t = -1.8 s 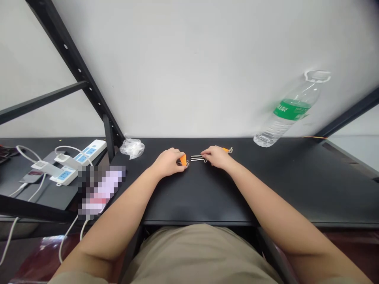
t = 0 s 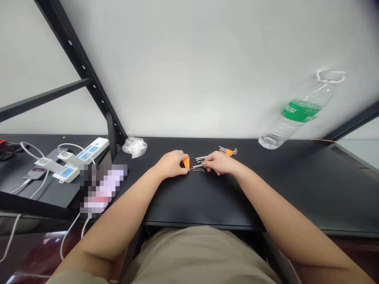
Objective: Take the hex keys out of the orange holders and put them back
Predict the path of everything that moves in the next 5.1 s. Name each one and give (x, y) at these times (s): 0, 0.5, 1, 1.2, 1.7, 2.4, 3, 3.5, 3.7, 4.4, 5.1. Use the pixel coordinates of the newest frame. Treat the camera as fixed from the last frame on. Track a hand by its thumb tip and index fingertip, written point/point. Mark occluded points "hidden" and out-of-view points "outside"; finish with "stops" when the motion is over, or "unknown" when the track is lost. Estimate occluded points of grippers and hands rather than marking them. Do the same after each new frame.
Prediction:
largest silver hex key: (201, 157) (201, 157) (201, 157) (201, 157) (201, 157) (204, 157) (197, 151) (198, 155) (196, 156) (187, 150) hidden
long silver hex key: (201, 159) (201, 159) (201, 159) (201, 159) (201, 159) (201, 159) (201, 159) (201, 159) (202, 160) (206, 161) (196, 153)
left hand: (189, 170)/(187, 164) (189, 169)/(187, 163) (190, 168)/(188, 163) (190, 169)/(189, 163) (192, 171)/(190, 167) (189, 167)/(186, 164) (191, 164)/(192, 156) (196, 170)/(197, 163) (195, 168)/(197, 160) (190, 162)/(189, 153) (192, 164)/(192, 155)
right hand: (203, 165)/(208, 171) (203, 170)/(206, 169) (208, 170)/(207, 170) (208, 169)/(207, 170) (209, 169)/(207, 169) (214, 159)/(212, 158) (207, 152)/(203, 153) (205, 155)/(198, 157) (203, 158)/(196, 155) (215, 162)/(213, 161) (206, 154)/(201, 155)

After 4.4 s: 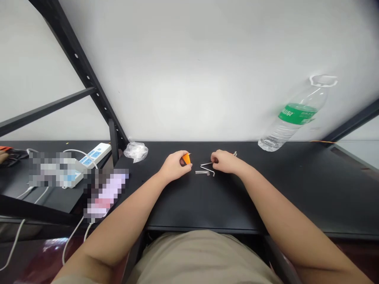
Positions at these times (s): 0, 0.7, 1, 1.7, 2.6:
long silver hex key: (207, 164) (197, 156) (197, 155) (197, 160) hidden
left hand: (191, 165)/(190, 156) (193, 167)/(193, 159) (193, 168)/(193, 159) (194, 172)/(194, 167) (193, 169)/(192, 165)
right hand: (216, 165)/(214, 164) (206, 157)/(201, 158) (207, 156)/(202, 157) (204, 160)/(198, 162) (218, 171)/(217, 171)

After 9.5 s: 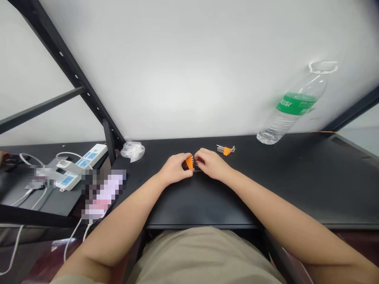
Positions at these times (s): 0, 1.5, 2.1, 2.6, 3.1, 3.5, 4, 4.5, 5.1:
left hand: (191, 169)/(192, 163) (191, 167)/(192, 156) (192, 168)/(194, 161) (192, 168)/(194, 162) (192, 167)/(193, 157) (192, 166)/(193, 155) (192, 166)/(193, 156) (192, 168)/(191, 165) (189, 166)/(192, 155)
right hand: (200, 161)/(198, 162) (203, 160)/(200, 164) (200, 163)/(195, 166) (198, 165)/(195, 165) (211, 170)/(211, 170) (205, 166)/(203, 167) (204, 164)/(203, 167) (197, 165)/(195, 167) (204, 175)/(205, 176)

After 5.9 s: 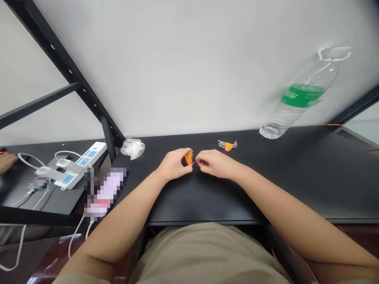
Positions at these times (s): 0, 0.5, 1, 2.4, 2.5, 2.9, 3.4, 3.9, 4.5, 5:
left hand: (191, 165)/(194, 153) (191, 166)/(194, 155) (190, 161)/(189, 146) (194, 168)/(195, 150) (194, 168)/(196, 150) (194, 168)/(196, 150) (197, 171)/(197, 152) (197, 169)/(195, 158) (192, 168)/(191, 160) (192, 169)/(188, 162)
right hand: (203, 165)/(204, 168) (201, 162)/(198, 166) (198, 160)/(195, 162) (196, 164)/(192, 155) (197, 163)/(193, 155) (194, 163)/(191, 156) (197, 169)/(196, 161) (198, 165)/(197, 157) (200, 162)/(201, 156) (195, 169)/(192, 152)

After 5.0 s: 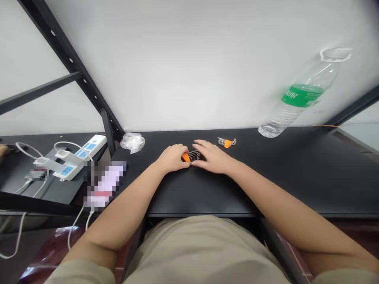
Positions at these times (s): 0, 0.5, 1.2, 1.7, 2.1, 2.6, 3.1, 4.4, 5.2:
orange hex key holder: (186, 157) (184, 157) (186, 158) (184, 157) (178, 156) (176, 154) (182, 147) (188, 154) (184, 146)
largest silver hex key: hidden hidden hidden hidden (191, 150) (194, 149) (197, 139) hidden (186, 140)
left hand: (191, 164)/(187, 158) (188, 162)/(185, 157) (188, 162)/(189, 162) (187, 161)/(185, 161) (179, 160)/(183, 150) (180, 160)/(178, 152) (184, 143)/(182, 142) (196, 163)/(196, 155) (189, 153)/(189, 140)
right hand: (194, 164)/(192, 147) (190, 175)/(188, 151) (188, 174)/(190, 151) (188, 174)/(190, 150) (190, 167)/(193, 148) (204, 148)/(202, 148) (208, 142)/(203, 141) (197, 153)/(193, 155) (208, 153)/(207, 154)

